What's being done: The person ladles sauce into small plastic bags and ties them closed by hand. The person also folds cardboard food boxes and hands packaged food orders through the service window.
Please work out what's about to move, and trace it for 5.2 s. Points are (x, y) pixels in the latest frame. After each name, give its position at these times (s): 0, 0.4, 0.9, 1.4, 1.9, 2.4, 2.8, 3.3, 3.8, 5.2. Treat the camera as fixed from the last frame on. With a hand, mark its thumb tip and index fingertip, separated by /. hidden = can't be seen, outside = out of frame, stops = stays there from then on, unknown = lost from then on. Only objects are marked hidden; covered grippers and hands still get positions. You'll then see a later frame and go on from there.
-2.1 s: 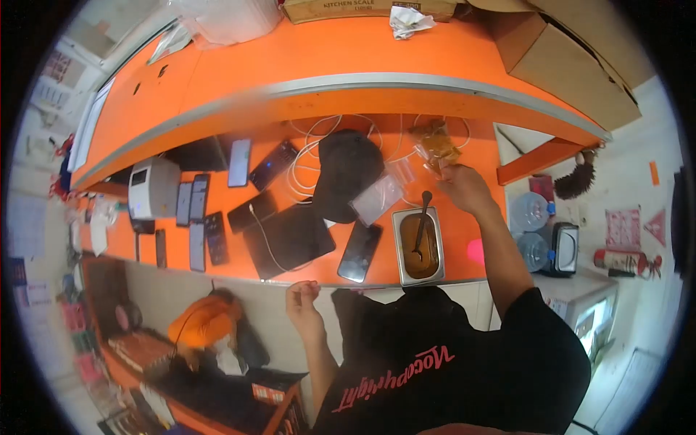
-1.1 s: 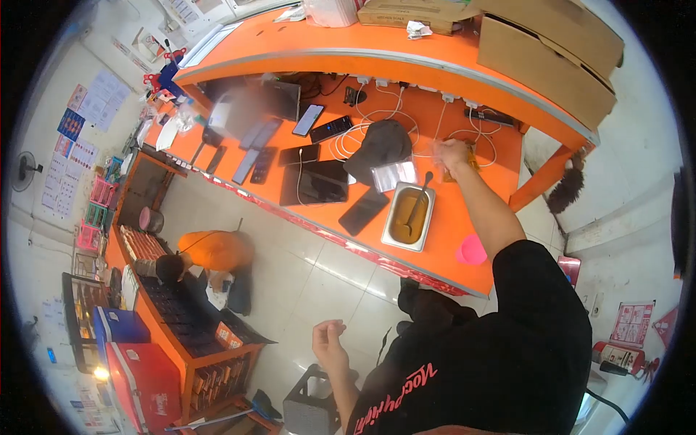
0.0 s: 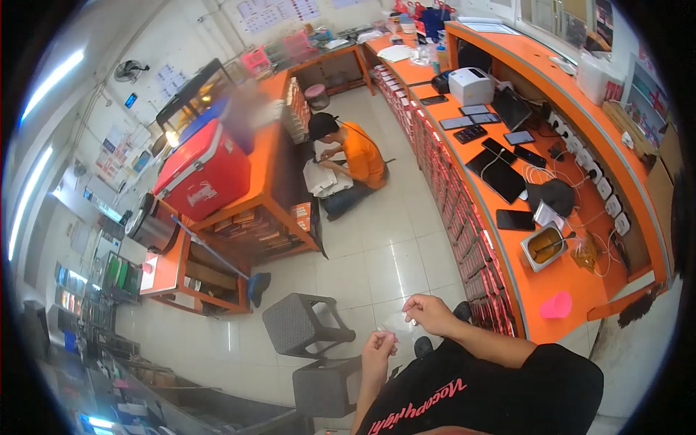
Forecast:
small clear plastic bag: (396, 325) (388, 334) (399, 339) (404, 329) (402, 328) (403, 331) (411, 331) (405, 328) (395, 331) (504, 247)
left hand: (390, 335)/(392, 335) (385, 343)/(387, 346) (397, 335)/(396, 341) (407, 332)/(406, 338) (402, 334)/(396, 337) (398, 341)/(405, 334) (414, 343)/(415, 338) (405, 331)/(399, 331) (379, 326)/(381, 325) (498, 241)/(492, 238)
right hand: (408, 311)/(404, 311) (399, 316)/(402, 304) (400, 344)/(402, 333) (412, 335)/(416, 336) (409, 327)/(416, 327) (408, 327)/(416, 328) (413, 326)/(419, 328) (410, 327)/(415, 322) (408, 337)/(409, 329) (567, 231)/(562, 233)

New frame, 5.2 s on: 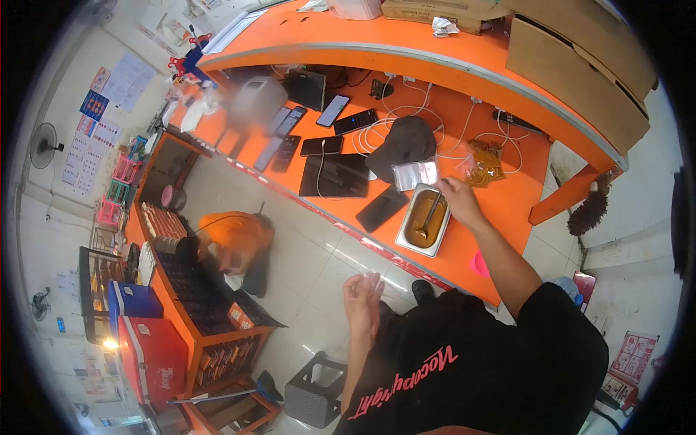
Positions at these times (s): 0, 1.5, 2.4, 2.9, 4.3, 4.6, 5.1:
small clear plastic bag: (371, 288) (392, 254) (385, 253) (373, 239) (380, 221) (382, 219) (387, 218)
black-handled metal ladle: (431, 212) (440, 216) (442, 212) (450, 201) (457, 193) stops
left hand: (364, 281)/(358, 278) (385, 249)/(383, 242) (378, 251)/(375, 244) (388, 241)/(361, 227) (392, 225)/(370, 211) (394, 222)/(371, 209) (399, 223)/(377, 207)
right hand: (439, 185)/(437, 187) (459, 199)/(454, 204) (469, 194)/(463, 199) (481, 184)/(476, 188) (489, 177)/(483, 179) stops

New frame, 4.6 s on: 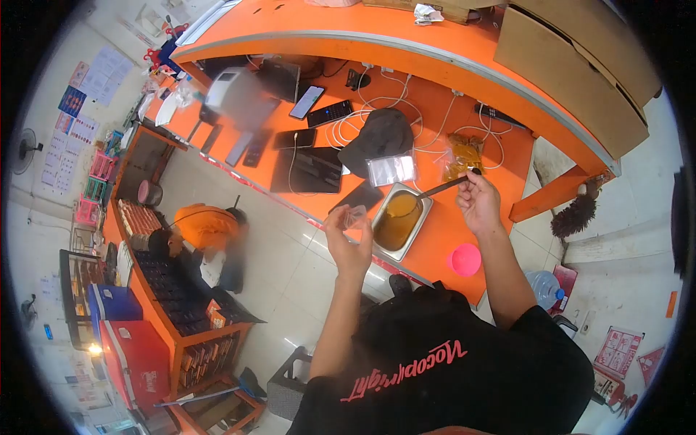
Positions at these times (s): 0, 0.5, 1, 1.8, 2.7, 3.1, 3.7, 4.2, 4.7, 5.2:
small clear plastic bag: (353, 219) (359, 218) (369, 220) (380, 225) (376, 227) (378, 226) stops
black-handled metal ladle: (434, 190) (434, 192) (434, 190) (418, 187) (417, 188) (421, 186) (422, 188) (416, 204) (408, 217) (418, 200)
left hand: (366, 222)/(341, 208) (371, 223)/(348, 207) (380, 225)/(354, 205) (396, 227)/(363, 202) (395, 226)/(359, 201) stops
right hand: (471, 172)/(464, 175) (474, 174)/(466, 176) (474, 172)/(467, 174) (464, 159)/(456, 162) (468, 154)/(458, 159) (471, 152)/(462, 155) (468, 158)/(456, 162) (448, 193)/(439, 189) (437, 216)/(434, 208) (463, 181)/(453, 177)

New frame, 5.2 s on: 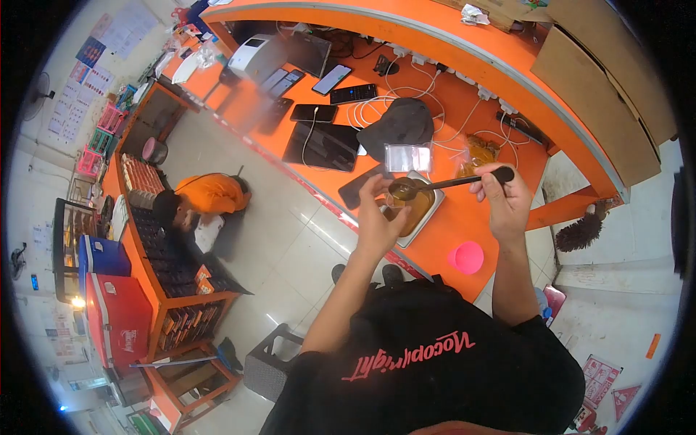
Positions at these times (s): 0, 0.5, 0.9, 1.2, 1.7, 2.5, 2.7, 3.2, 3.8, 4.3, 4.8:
small clear plastic bag: (394, 203) (386, 207) (392, 210) (388, 209) (391, 209) (394, 206) (395, 207) (393, 196) (389, 182) (396, 180) (399, 179)
black-handled metal ladle: (444, 184) (447, 184) (433, 199) (441, 195) (440, 189) stops
left hand: (407, 209)/(378, 176) (401, 213)/(369, 184) (406, 217)/(374, 188) (402, 216)/(372, 189) (408, 215)/(376, 188) (410, 216)/(381, 186) (412, 214)/(384, 185) (410, 202)/(383, 173) (388, 171)/(382, 162) (413, 190)/(388, 161) (415, 191)/(391, 160)
right hand: (487, 175)/(478, 170) (493, 170)/(486, 170) (451, 188)/(447, 188) (455, 195)/(455, 192) (425, 213)/(429, 210) (421, 219)/(424, 215) (428, 202)/(431, 195) outside outside outside outside

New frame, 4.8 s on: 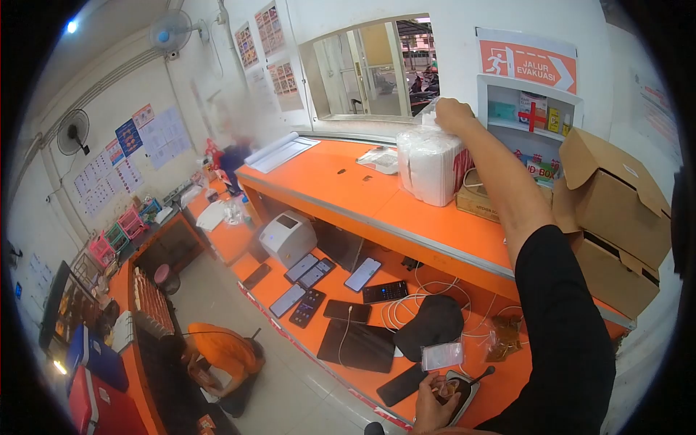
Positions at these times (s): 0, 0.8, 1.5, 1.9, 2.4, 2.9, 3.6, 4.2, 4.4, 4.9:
small clear plastic bag: (445, 388) (447, 391) (449, 392) (457, 403) (467, 415) (468, 415) (465, 416) (458, 416) (448, 416) (450, 420)
white paper tissue: (431, 120) (437, 110) (476, 107) (516, 359) (471, 398) (463, 412) (468, 412) (510, 366) (513, 359) (505, 364)
left hand: (458, 394)/(437, 374) (463, 394)/(438, 377) (460, 395)/(438, 375) (464, 407)/(442, 386) (470, 420)/(450, 398) (473, 422)/(456, 398) (474, 427)/(456, 400) (462, 420)/(444, 401) stops
right hand: (442, 118)/(444, 115) (448, 90)/(453, 86) (515, 80)/(506, 75) (537, 352)/(535, 341) (488, 396)/(482, 389) (479, 401)/(473, 399) (490, 398)/(482, 397) (532, 357)/(525, 355) (528, 354)/(525, 352) (475, 419)/(480, 416)

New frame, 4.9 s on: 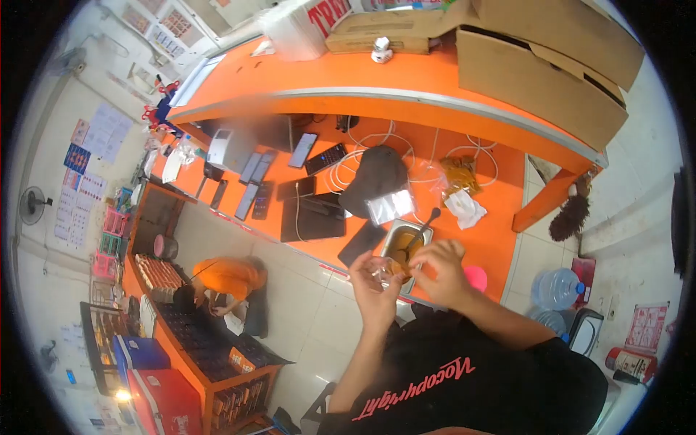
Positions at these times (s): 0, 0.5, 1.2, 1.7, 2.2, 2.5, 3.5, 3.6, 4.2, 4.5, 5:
small clear plastic bag: (386, 272) (381, 285) (435, 281) (457, 281) (440, 275) (441, 277) (359, 342) (348, 356) (297, 422) (293, 431) (286, 434)
dark smartphone with gray back: (362, 243) (362, 243) (367, 241) (354, 242) (320, 254) (333, 235) (363, 249) stops
left hand: (401, 275)/(371, 253) (396, 289)/(364, 268) (365, 261)/(353, 239) (351, 252)/(353, 247) (301, 263)/(322, 240) (335, 251)/(333, 240) (359, 351)/(354, 343) (345, 361)/(340, 356) (297, 424)/(297, 423) (294, 431)/(294, 428) (286, 432)/(286, 429)
right hand: (415, 270)/(417, 265) (399, 285)/(402, 282) (447, 287)/(450, 284) (466, 285)/(470, 282) (447, 278)/(451, 274) (452, 279)/(454, 276) (368, 341)/(367, 338) (356, 354)/(355, 351) (298, 425)/(293, 420) outside/(290, 432) outside/(286, 433)

